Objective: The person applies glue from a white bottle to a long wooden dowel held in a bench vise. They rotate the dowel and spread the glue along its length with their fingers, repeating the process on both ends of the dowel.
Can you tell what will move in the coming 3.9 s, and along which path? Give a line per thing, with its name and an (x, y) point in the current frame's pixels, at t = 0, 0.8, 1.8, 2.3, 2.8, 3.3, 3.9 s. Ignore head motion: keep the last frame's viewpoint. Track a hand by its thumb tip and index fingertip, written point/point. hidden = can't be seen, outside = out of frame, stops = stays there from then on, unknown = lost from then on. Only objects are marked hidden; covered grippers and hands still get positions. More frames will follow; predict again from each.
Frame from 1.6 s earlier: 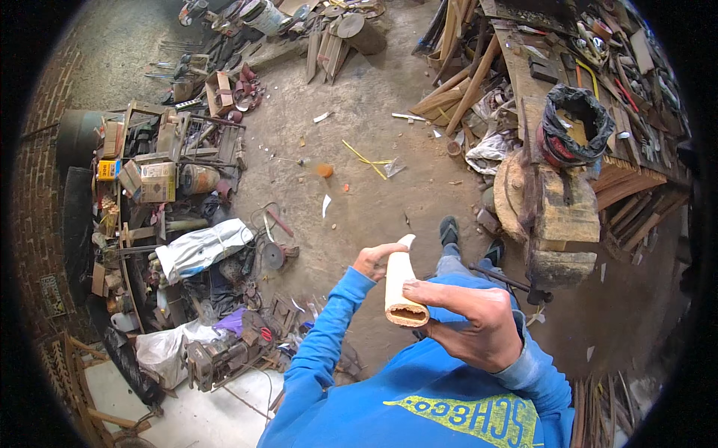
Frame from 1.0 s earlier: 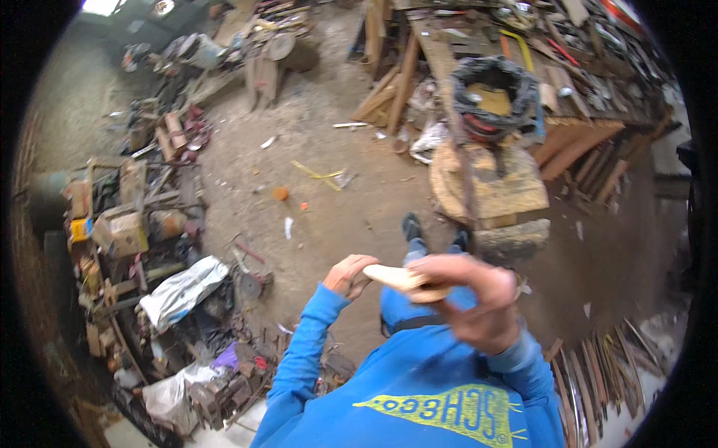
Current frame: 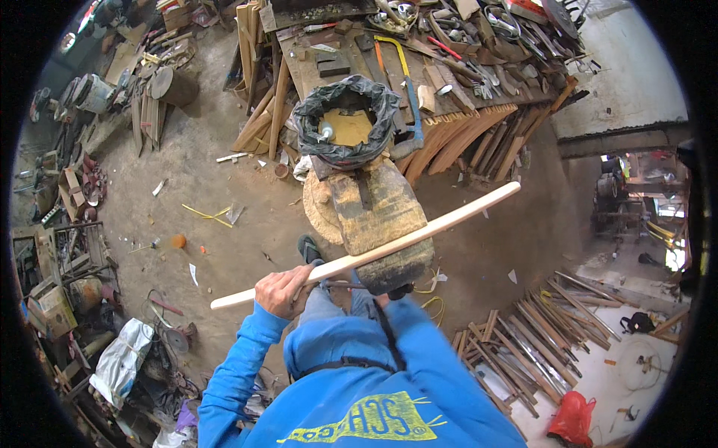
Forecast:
long pale wooden dowel: (376, 253) (369, 239) stops
dark metal vise handle: (370, 288) (426, 269) stops
left hand: (310, 284)/(309, 268) (313, 280)/(312, 263) (255, 332)/(250, 326) (289, 325)/(284, 317) (300, 327)/(295, 320) (320, 334)/(315, 327) (320, 333)/(316, 327)
right hand: (391, 262)/(378, 257) (434, 245)/(434, 237) (366, 124)/(367, 114) (383, 245)/(383, 237) (435, 230)/(437, 222) (471, 210)/(472, 200) (476, 207)/(477, 200)

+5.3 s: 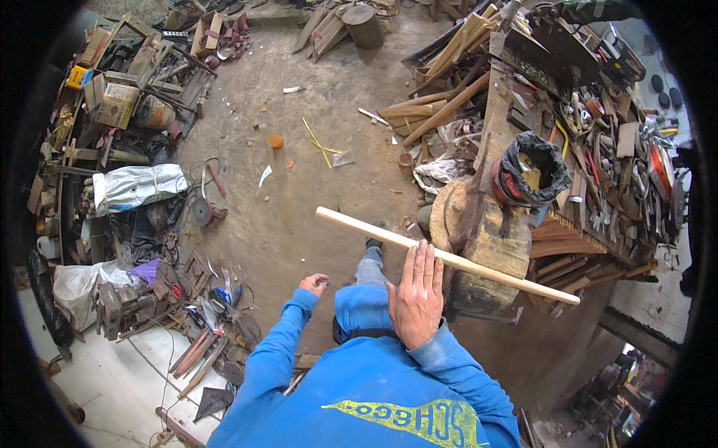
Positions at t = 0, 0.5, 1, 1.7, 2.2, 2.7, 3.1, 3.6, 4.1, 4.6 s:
white glue bottle: (518, 165) (518, 165) (518, 165) (518, 165) (533, 175) (549, 186) (466, 259) (417, 235) hidden hidden
left hand: (325, 284)/(326, 278) (339, 268)/(348, 258) (433, 298)/(440, 257) (535, 320)/(546, 286) (353, 250)/(333, 231) (384, 300)/(385, 297) (443, 248)/(464, 190) (423, 243)/(444, 225) (402, 255)/(422, 246) (388, 325)/(402, 323)
right hand: (382, 282)/(403, 242) (446, 295)/(480, 271) (565, 325)/(580, 312) (593, 284)/(598, 276) (507, 158)/(505, 148) (560, 127)/(546, 140) (610, 185)/(508, 129) (586, 217)/(590, 148) (436, 279)/(420, 246) (520, 195)/(522, 192)

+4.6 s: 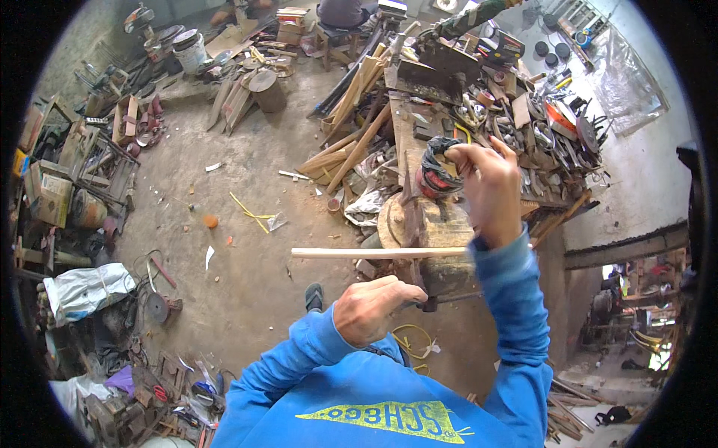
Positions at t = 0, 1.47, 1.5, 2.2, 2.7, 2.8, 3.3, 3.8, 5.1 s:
white glue bottle: hidden (359, 308) (358, 308) (353, 299) (358, 299) (355, 299) (354, 301) (353, 300) (403, 296)
left hand: (399, 295)/(410, 285) (324, 286)/(325, 274) (325, 288)/(325, 274) (349, 287)/(353, 283) (330, 282)/(342, 290) (316, 285)/(330, 295) (268, 319)/(275, 326) (269, 323)/(275, 329) (272, 323)/(278, 328)
right hand: (447, 167)/(448, 165) (352, 310)/(363, 299) (352, 310)/(363, 300) (347, 302)/(358, 297) (354, 303)/(366, 297) (351, 304)/(365, 298) (347, 305)/(362, 301) (347, 305)/(362, 302) (398, 300)/(410, 299)

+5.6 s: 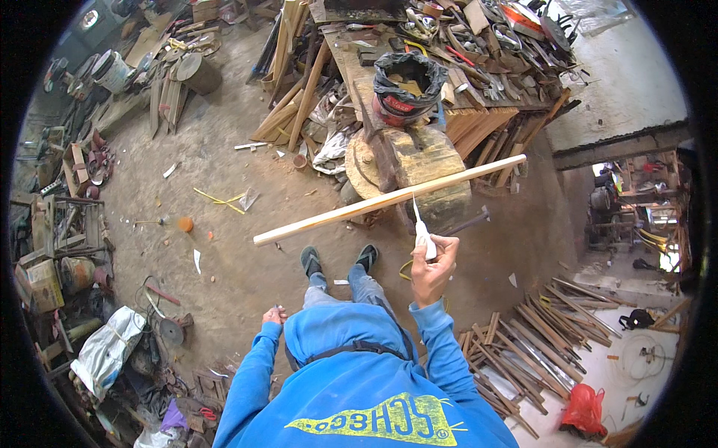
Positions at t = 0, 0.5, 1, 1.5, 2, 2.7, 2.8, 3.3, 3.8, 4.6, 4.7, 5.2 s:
white glue bottle: (425, 240) (455, 224) (480, 209) (493, 216) (493, 213) (487, 215) (493, 211) (511, 200) (523, 192) (538, 188) (521, 200) (502, 207)
left hand: (275, 306)/(283, 309) (278, 306)/(285, 308) (286, 302)/(295, 308) (293, 303)/(302, 307) (296, 308)/(304, 312) (296, 308)/(304, 310) (297, 308)/(305, 310) (302, 304)/(309, 307) (306, 303)/(313, 306) (307, 309)/(315, 312) stops
right hand: (420, 242)/(432, 239) (451, 225)/(461, 224) (478, 209)/(485, 209) (492, 218)/(497, 213) (491, 212)/(498, 212) (485, 213)/(494, 211) (491, 210)/(499, 209) (510, 197)/(517, 198) (522, 190)/(528, 192) (537, 187)/(541, 191) (522, 198)/(528, 199) (500, 205)/(507, 203)

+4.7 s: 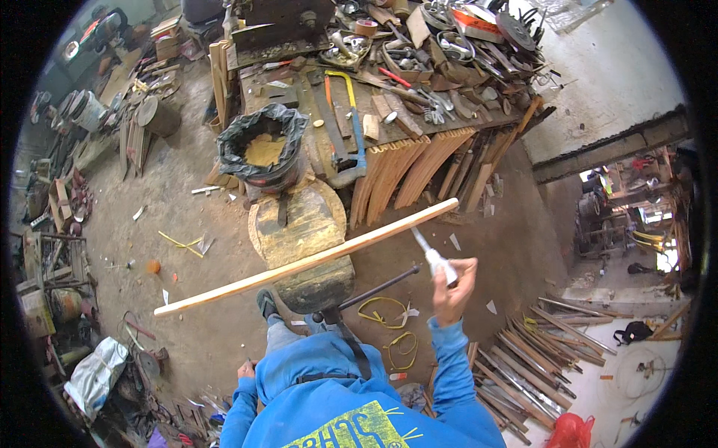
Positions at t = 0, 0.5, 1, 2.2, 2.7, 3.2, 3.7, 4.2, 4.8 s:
long pale wooden dowel: (314, 260) (314, 260) (314, 260) (298, 263) (312, 252) (311, 238) (217, 165) (194, 241) (224, 280)
white glue bottle: (440, 267) (405, 281) (437, 260) (280, 198) hidden hidden hidden hidden hidden
dark metal vise handle: (372, 291) (372, 291) (372, 291) (372, 291) (372, 291) (276, 352) (274, 333) hidden hidden
left hand: (248, 359)/(257, 361) (249, 361)/(257, 363) (246, 362)/(255, 366) (174, 320)/(165, 306) (238, 315)/(223, 290) (259, 279)/(255, 272) (130, 319)/(163, 305) (129, 228)/(152, 225) (158, 280)/(163, 274)
right hand: (440, 265)/(452, 263) (401, 279)/(415, 274) (433, 259)/(444, 259) (261, 209)/(279, 191) (415, 308)/(422, 306) (295, 368)/(278, 374) (234, 337)/(239, 334) (193, 359)/(188, 357) (189, 400)/(184, 392)

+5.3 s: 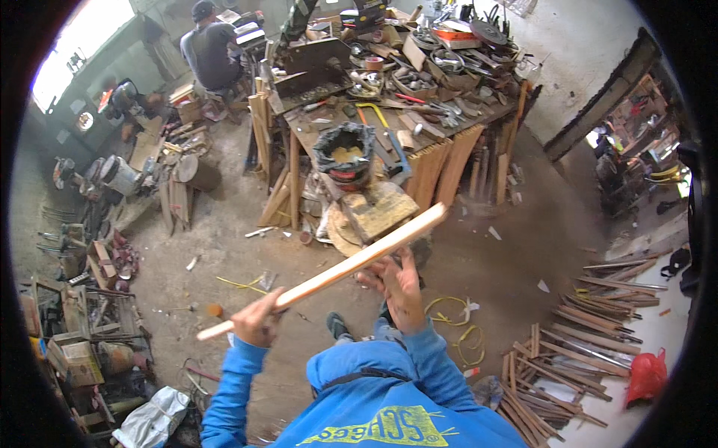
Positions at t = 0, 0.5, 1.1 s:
long pale wooden dowel: (337, 272) (543, 207) (472, 186)
left hand: (286, 309)/(283, 288) (514, 290)/(524, 247) (363, 311)/(363, 312)
right hand: (381, 276)/(386, 246) (563, 185)/(561, 158) (497, 181)/(478, 175)

